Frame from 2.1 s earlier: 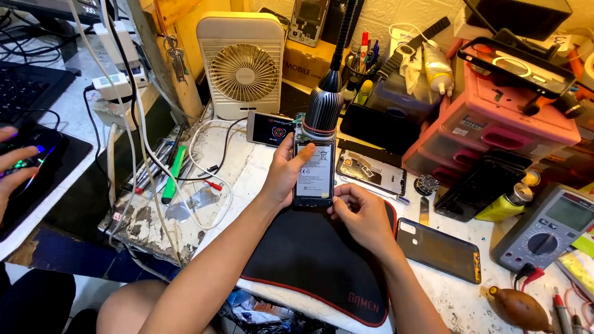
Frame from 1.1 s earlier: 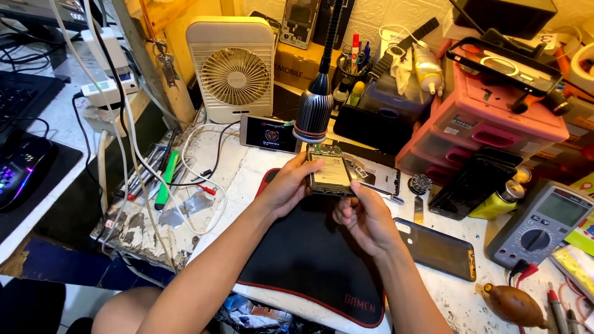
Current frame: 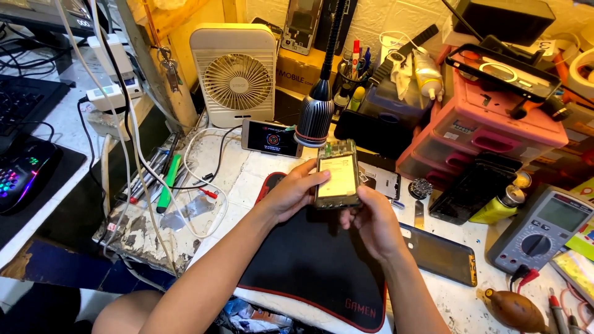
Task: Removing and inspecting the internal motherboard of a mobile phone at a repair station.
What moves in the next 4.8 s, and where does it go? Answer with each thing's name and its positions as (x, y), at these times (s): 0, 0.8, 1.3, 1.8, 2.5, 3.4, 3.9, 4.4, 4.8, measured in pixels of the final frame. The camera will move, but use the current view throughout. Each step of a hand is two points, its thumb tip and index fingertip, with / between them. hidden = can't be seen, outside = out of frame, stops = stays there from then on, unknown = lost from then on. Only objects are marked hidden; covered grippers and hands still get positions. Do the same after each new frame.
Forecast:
opened smartphone with exposed battery and motherboard: (337, 174) (319, 170) (320, 172) (322, 173) (320, 171) (318, 169) (321, 168) (328, 177) (331, 179)
left hand: (330, 172)/(334, 162) (321, 166)/(315, 143) (323, 166)/(317, 143) (326, 169)/(319, 141) (323, 166)/(317, 143) (320, 163)/(312, 142) (323, 165)/(316, 142) (331, 172)/(326, 149) (332, 176)/(328, 150)
right hand: (360, 184)/(344, 200) (335, 197)/(339, 217) (339, 194)/(341, 213) (335, 195)/(341, 211) (341, 193)/(342, 211) (339, 193)/(334, 196) (343, 191)/(341, 185) (350, 186)/(347, 185) (353, 185)/(347, 184)

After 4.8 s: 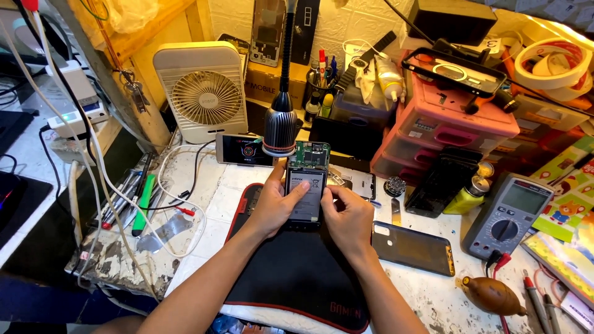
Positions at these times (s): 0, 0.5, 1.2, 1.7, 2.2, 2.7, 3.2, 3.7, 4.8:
left hand: (307, 183)/(301, 158) (311, 187)/(306, 161) (310, 187)/(309, 177) stops
right hand: (328, 190)/(322, 190) (330, 188)/(325, 189) (335, 189)/(331, 194) (335, 190)/(331, 197) (338, 189)/(333, 199) (337, 189)/(331, 202) stops

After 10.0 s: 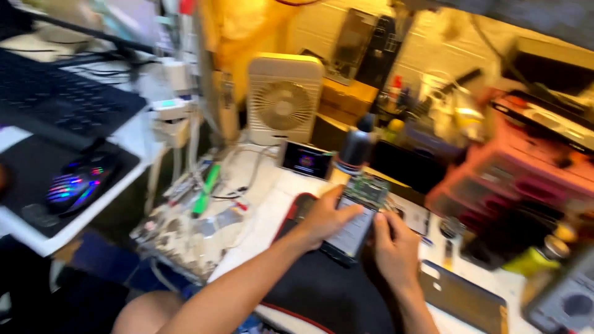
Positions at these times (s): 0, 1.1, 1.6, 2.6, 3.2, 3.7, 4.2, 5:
left hand: (359, 208)/(360, 195) (365, 204)/(350, 184) (362, 202)/(359, 187) (364, 205)/(361, 192) (367, 210)/(361, 196) (370, 208)/(367, 198) (369, 208)/(366, 195) (358, 200)/(357, 188)
right hand: (379, 216)/(370, 225) (372, 230)/(371, 220) (371, 225)/(367, 217) (375, 220)/(372, 228) (381, 217)/(373, 231) (384, 216)/(374, 236) (385, 214)/(376, 240) (374, 219)/(374, 242)

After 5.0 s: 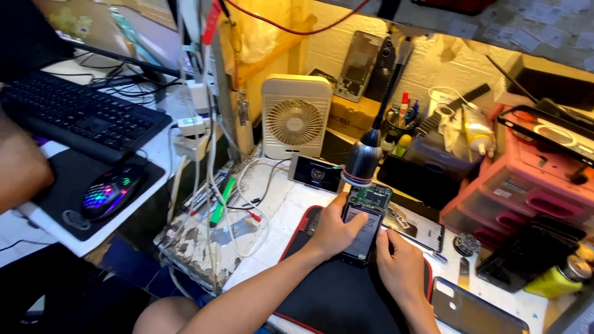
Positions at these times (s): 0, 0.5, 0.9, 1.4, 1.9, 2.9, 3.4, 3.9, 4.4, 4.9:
opened smartphone with exposed battery and motherboard: (363, 224) (361, 217) (362, 218) (362, 219) (359, 213) stops
left hand: (366, 213)/(366, 202) (360, 211)/(360, 202) (361, 211)/(361, 200) (360, 212)/(359, 205) (356, 206)/(354, 206) stops
right hand: (383, 232)/(383, 256) (376, 236)/(380, 259) (377, 237)/(380, 260) (377, 236)/(380, 258) (370, 241)/(368, 248) (370, 242)/(369, 251) stops

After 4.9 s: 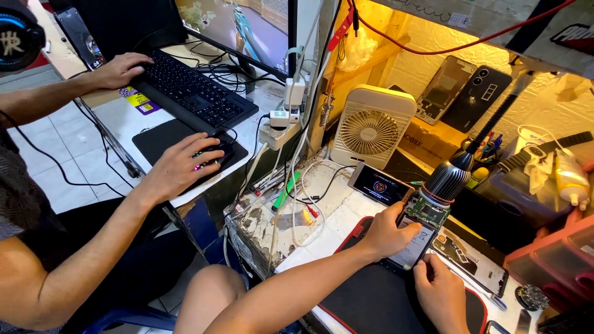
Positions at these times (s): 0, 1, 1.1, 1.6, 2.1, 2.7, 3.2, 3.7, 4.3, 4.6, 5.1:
left hand: (417, 225)/(415, 224) (417, 224)/(413, 224) (417, 225)/(414, 224) (417, 224)/(414, 224) (417, 224)/(414, 223) (417, 224)/(416, 222) (418, 224)/(416, 221) (418, 224)/(417, 222) (422, 223)/(421, 219) (415, 223)/(412, 216) (423, 239)/(416, 205)

